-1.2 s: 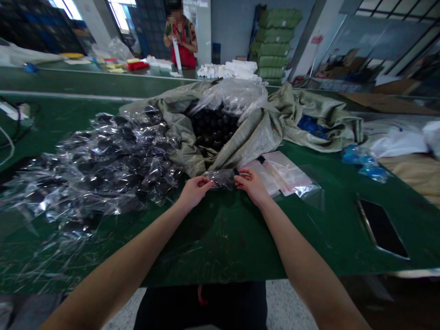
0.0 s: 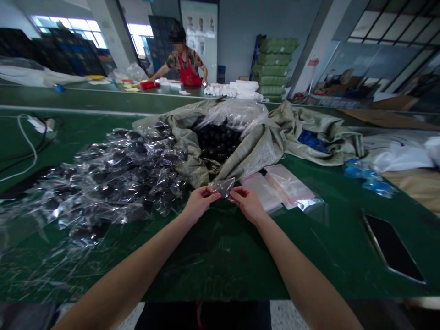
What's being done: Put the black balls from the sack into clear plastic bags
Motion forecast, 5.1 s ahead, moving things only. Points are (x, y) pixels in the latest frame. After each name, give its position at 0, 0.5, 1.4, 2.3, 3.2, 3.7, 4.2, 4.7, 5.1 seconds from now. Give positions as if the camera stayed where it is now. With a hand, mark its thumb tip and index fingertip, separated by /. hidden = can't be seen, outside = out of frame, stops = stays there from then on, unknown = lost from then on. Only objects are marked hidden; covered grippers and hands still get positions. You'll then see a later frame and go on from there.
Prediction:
black ball in clear plastic bag: (223, 188) (161, 130) hidden hidden hidden hidden hidden hidden hidden
clear plastic bag: hidden (256, 185) (258, 190) (237, 179) (243, 187) (243, 186) (233, 172) (220, 172) (218, 171)
left hand: (223, 194)/(215, 195) (165, 131)/(151, 132) (230, 200)/(232, 192) (233, 176)/(227, 173) (249, 193)/(246, 183) (246, 190)/(241, 186) (227, 167)/(227, 169) (210, 165)/(210, 165) (210, 163)/(210, 164)
right hand: (230, 192)/(232, 191) (249, 188)/(253, 186) (263, 174)/(265, 180) (255, 178)/(258, 182) (248, 181)/(247, 186) (249, 183)/(250, 189) (237, 169)/(239, 175) (229, 165)/(232, 170) (229, 165)/(230, 167)

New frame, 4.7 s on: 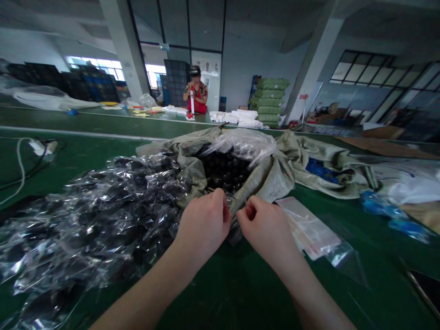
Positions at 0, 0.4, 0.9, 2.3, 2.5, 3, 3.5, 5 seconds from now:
black ball: hidden hidden hidden (231, 230) (231, 198) (228, 198) (226, 199) (228, 190)
clear plastic bag: (234, 218) (232, 217) (228, 207) (216, 204) (215, 201) (214, 201) (215, 195) (207, 180)
left hand: (222, 208)/(223, 209) (221, 206)/(223, 209) (215, 197)/(218, 199) (210, 196)/(212, 196) (214, 197)/(214, 196) (213, 195)/(215, 194) (217, 191)/(218, 193) (226, 194)/(224, 194)
right hand: (244, 209)/(249, 219) (244, 209)/(247, 212) (237, 212)/(239, 204) (237, 233)/(239, 226) (236, 205)/(243, 201) (230, 206)/(236, 201) (227, 207)/(231, 199) (230, 201)/(230, 191)

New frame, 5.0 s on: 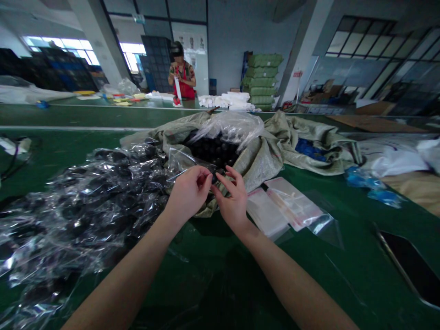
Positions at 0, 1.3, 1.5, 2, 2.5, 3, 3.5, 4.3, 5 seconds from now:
black ball: (212, 174) (214, 176) (214, 179) (209, 177) (215, 215) (211, 225) (208, 234) (217, 226) (217, 225)
clear plastic bag: (189, 165) (214, 178) (214, 180) (209, 178) (215, 209) (220, 208) (211, 224) (220, 219) (218, 215)
left hand: (210, 177)/(209, 178) (207, 178)/(207, 178) (203, 178)/(204, 174) (199, 180)/(200, 176) (200, 195)/(200, 191) (211, 202)/(211, 194) (207, 216)/(207, 210) (214, 217)/(213, 215) (211, 217)/(208, 216)
right hand: (215, 185)/(215, 175) (222, 177)/(226, 172) (226, 173)/(227, 166) (224, 174)/(221, 161) (227, 191)/(229, 177) (225, 196)/(225, 185) (216, 208)/(215, 197) (236, 192)/(236, 188) (230, 207)/(230, 208)

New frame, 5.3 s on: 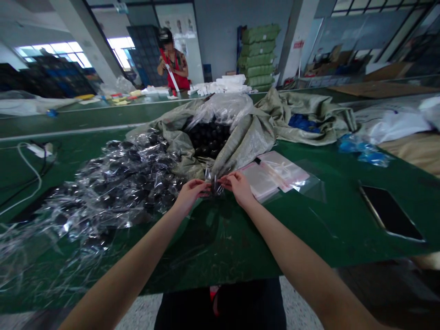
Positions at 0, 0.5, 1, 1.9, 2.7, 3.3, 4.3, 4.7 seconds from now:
black ball: (215, 190) (215, 194) (216, 194) (219, 198) (221, 196) (220, 194) (215, 193) (214, 191)
clear plastic bag: (215, 184) (215, 189) (215, 189) (220, 195) (221, 193) (220, 192) (215, 189) (213, 191)
left hand: (209, 184)/(206, 184) (206, 180)/(205, 184) (204, 181)/(203, 185) (222, 179)/(224, 177) (222, 176)/(222, 178) (174, 161)/(171, 163) (206, 186)/(206, 190) (204, 187)/(204, 187)
right hand: (227, 177)/(228, 178) (225, 179)/(226, 179) (223, 177)/(223, 177) (224, 179)/(220, 177) (225, 179)/(221, 177) (229, 174)/(228, 176) (221, 185)/(223, 186) (224, 185)/(223, 183)

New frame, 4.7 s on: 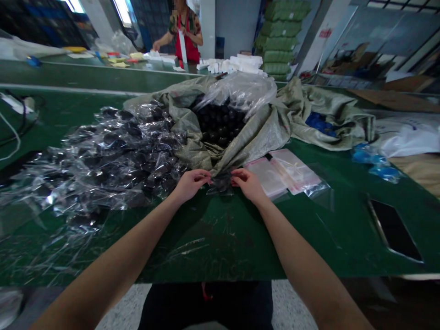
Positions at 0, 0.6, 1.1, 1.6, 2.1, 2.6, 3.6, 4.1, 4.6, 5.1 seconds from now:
black ball: (221, 183) (221, 184) (222, 184) (223, 184) (223, 184) (221, 184) (222, 183) (183, 150) hidden hidden
clear plastic bag: (221, 182) (221, 184) (222, 184) (223, 184) (223, 184) (221, 184) (221, 183) (180, 150) hidden hidden
left hand: (212, 178)/(211, 177) (210, 180)/(213, 179) (213, 180)/(210, 187) (213, 184)/(210, 189) (213, 190)/(209, 188) (211, 189)/(209, 187) (216, 183)/(213, 182) (182, 158)/(177, 156) unknown
right hand: (233, 178)/(232, 175) (236, 180)/(233, 180) (236, 180)/(232, 180) (233, 182)/(235, 186) (234, 187)/(234, 187) (232, 189)/(231, 188) (228, 184)/(227, 179) (230, 179)/(226, 173) (232, 178)/(229, 179) (244, 174)/(242, 174)

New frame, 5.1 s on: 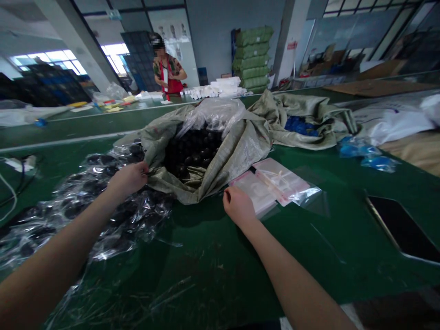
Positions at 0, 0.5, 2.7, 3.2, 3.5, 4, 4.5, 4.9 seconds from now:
clear plastic bag: (254, 194) (254, 194) (254, 194) (254, 194) (246, 187) (229, 188) (229, 178) (221, 185)
right hand: (226, 194)/(224, 194) (240, 193)/(239, 193) (234, 182)/(235, 182) (234, 182)/(236, 182) (233, 182)/(234, 182) (216, 203)/(207, 203) (208, 200)/(213, 191) (219, 194)/(217, 193)

